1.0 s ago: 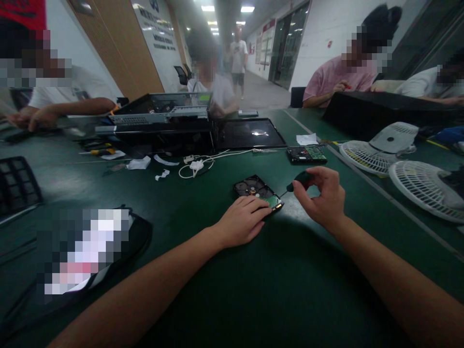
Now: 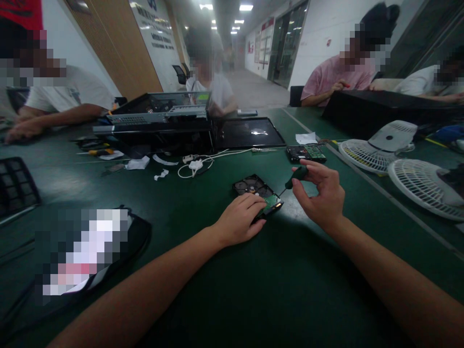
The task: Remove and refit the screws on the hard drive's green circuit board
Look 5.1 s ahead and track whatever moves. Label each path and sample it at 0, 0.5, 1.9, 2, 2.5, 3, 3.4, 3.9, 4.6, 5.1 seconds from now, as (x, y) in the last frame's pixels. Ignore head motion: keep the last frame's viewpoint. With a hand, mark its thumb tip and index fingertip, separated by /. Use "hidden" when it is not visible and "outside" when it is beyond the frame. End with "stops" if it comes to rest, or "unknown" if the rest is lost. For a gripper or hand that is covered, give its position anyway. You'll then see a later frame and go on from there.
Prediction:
left hand: (264, 221)/(270, 206) (264, 218)/(265, 209) (264, 216)/(261, 210) stops
right hand: (294, 184)/(307, 167) (295, 182)/(306, 169) (292, 185)/(304, 168) (291, 185)/(305, 167) (294, 185)/(306, 168) (293, 185)/(307, 169) (294, 182)/(310, 164) (292, 178)/(300, 168) (307, 165)/(294, 169) (306, 167)/(292, 172)

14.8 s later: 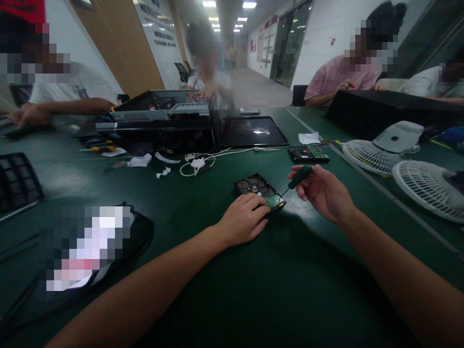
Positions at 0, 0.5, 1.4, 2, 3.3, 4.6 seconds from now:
right hand: (312, 166)/(295, 169) (311, 166)/(296, 169) (307, 172)/(297, 178) (308, 169)/(297, 175) (309, 169)/(294, 171) (311, 166)/(299, 175)

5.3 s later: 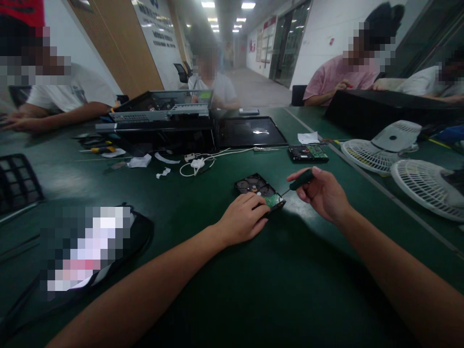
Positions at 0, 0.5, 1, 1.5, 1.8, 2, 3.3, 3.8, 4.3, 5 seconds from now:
right hand: (311, 166)/(294, 178) (309, 167)/(292, 174) (308, 168)/(297, 176) (306, 169)/(291, 177) (306, 170)/(296, 176) (306, 169)/(292, 171) (310, 167)/(296, 167) (313, 166)/(298, 170) (309, 168)/(299, 170) (307, 177)/(297, 181)

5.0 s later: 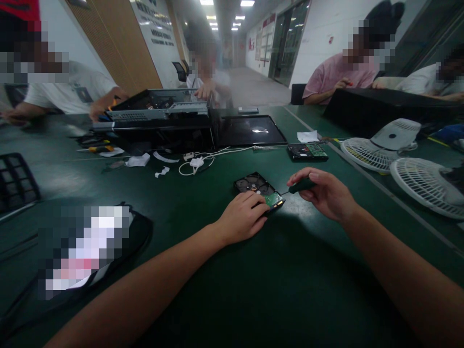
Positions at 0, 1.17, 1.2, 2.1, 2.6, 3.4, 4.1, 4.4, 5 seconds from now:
right hand: (306, 175)/(296, 180) (305, 169)/(297, 169) (305, 168)/(296, 167) (307, 173)/(293, 173) (307, 173)/(296, 179) (307, 168)/(294, 174) (305, 169)/(293, 174) (303, 172)/(298, 175) (305, 171)/(292, 178)

